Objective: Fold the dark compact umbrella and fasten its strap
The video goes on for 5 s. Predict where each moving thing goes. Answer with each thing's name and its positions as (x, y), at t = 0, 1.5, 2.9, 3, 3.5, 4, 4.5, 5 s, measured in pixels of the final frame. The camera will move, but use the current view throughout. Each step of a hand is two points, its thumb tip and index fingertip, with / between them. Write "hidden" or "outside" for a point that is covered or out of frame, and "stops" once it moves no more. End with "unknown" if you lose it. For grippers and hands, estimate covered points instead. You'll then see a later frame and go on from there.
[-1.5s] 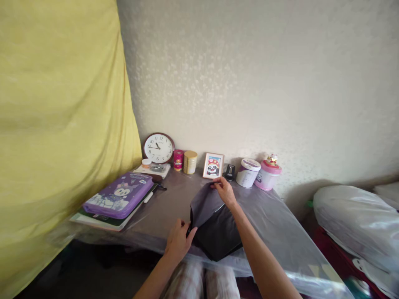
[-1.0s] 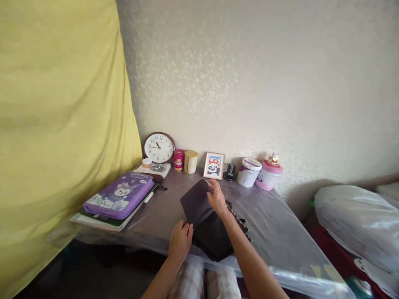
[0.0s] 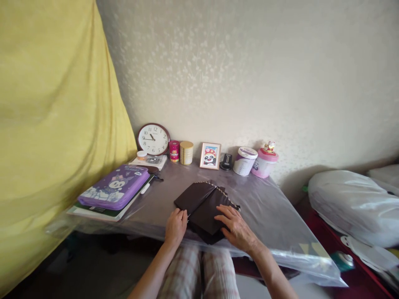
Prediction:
right hand: (226, 228)/(214, 219) (201, 185)/(197, 184) (213, 192)/(211, 191) (219, 192)/(217, 191) (240, 214)/(236, 213) (242, 225)/(238, 214) (240, 223)/(237, 217) (241, 219)/(239, 218)

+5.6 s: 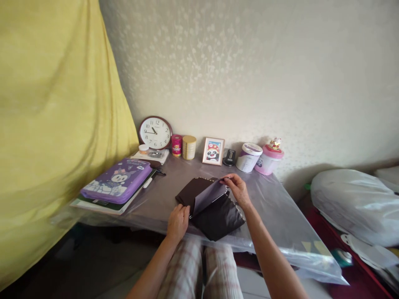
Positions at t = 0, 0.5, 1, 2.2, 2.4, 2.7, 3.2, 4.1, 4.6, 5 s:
right hand: (226, 178)/(226, 178) (209, 172)/(208, 172) (200, 175)/(201, 171) (231, 229)/(226, 220) (230, 229)/(222, 222) (228, 229)/(219, 223) (230, 221)/(224, 220) (202, 183)/(197, 182) (197, 185)/(193, 182) (209, 189)/(206, 188)

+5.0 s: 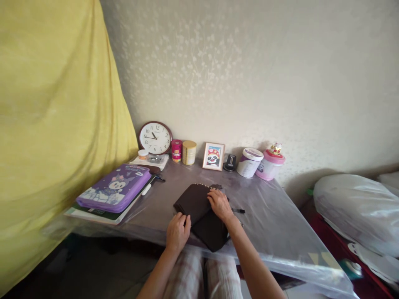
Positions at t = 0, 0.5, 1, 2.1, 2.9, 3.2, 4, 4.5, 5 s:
left hand: (188, 216)/(188, 221) (188, 216)/(184, 217) (189, 217)/(190, 211) (188, 217)/(190, 212) (189, 218)/(191, 214) (192, 218)/(189, 218) (189, 217)/(191, 210) (194, 223)/(191, 211) (194, 221)/(191, 212)
right hand: (209, 197)/(206, 195) (234, 227)/(227, 224) (235, 227)/(227, 225) (237, 236)/(229, 232) (206, 191)/(201, 190) (201, 191)/(196, 190) (221, 224)/(217, 221) (226, 248)/(219, 233) (228, 239)/(219, 234)

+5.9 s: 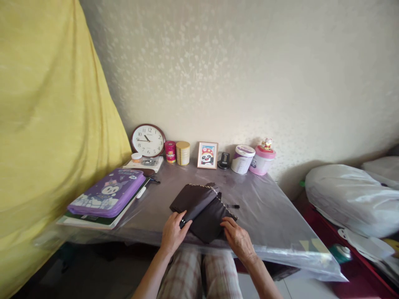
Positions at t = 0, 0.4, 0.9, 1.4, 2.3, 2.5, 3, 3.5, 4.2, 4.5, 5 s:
dark compact umbrella: (201, 210) (201, 210) (200, 211) (199, 211) (202, 210) (204, 209) (209, 215) (208, 216) (205, 216) stops
left hand: (190, 220)/(187, 211) (189, 218)/(187, 211) (187, 218)/(187, 211) (189, 218)/(186, 215) (192, 219)/(187, 217) (195, 215)/(189, 219) (196, 212)/(188, 221) (193, 211)/(186, 220) (192, 214)/(185, 224) (191, 215)/(186, 227) (186, 215)/(179, 208)
right hand: (227, 228)/(220, 225) (225, 218)/(220, 217) (208, 197)/(203, 196) (199, 193)/(195, 190) (233, 208)/(228, 207) (235, 208)/(230, 207) (231, 226)/(227, 222) (224, 252)/(218, 234) (230, 242)/(221, 236) (230, 235)/(223, 233) (222, 212)/(216, 209)

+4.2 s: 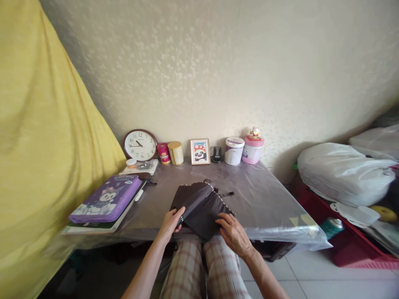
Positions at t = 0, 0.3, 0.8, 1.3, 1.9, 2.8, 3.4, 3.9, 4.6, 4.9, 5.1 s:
left hand: (186, 207)/(181, 217) (185, 208)/(181, 220) (181, 209)/(175, 204) (182, 209)/(173, 201) (182, 210)/(174, 200) (182, 210)/(185, 206) stops
right hand: (223, 228)/(215, 223) (223, 221)/(217, 220) (212, 201)/(207, 200) (193, 188)/(189, 189) (190, 196)/(190, 197) (216, 238)/(207, 222) (221, 230)/(211, 222) (222, 229)/(211, 223) (223, 220)/(216, 219) (220, 209)/(215, 208) (209, 198)/(206, 197)

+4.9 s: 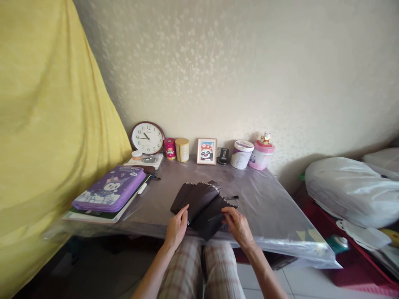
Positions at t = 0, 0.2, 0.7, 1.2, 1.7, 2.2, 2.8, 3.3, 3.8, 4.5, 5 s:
dark compact umbrella: (201, 208) (200, 208) (198, 208) (198, 208) (199, 207) (200, 207) (200, 206) (199, 205) (196, 204) (197, 203) (198, 190)
left hand: (186, 210)/(189, 206) (186, 210)/(188, 206) (191, 212)/(190, 206) (189, 211)/(180, 201) (186, 210)/(178, 199) (187, 209)/(181, 199) (187, 210)/(189, 205) (187, 209)/(189, 206) (193, 214)/(191, 207) (189, 211)/(185, 208) (182, 198)/(180, 196)
right hand: (227, 214)/(221, 212) (217, 201)/(213, 199) (200, 190)/(197, 190) (199, 196)/(196, 196) (216, 216)/(213, 213) (211, 243)/(205, 224) (222, 224)/(214, 220) (214, 203)/(210, 202) (201, 194)/(198, 194) (208, 205)/(208, 201) (223, 194)/(219, 194)

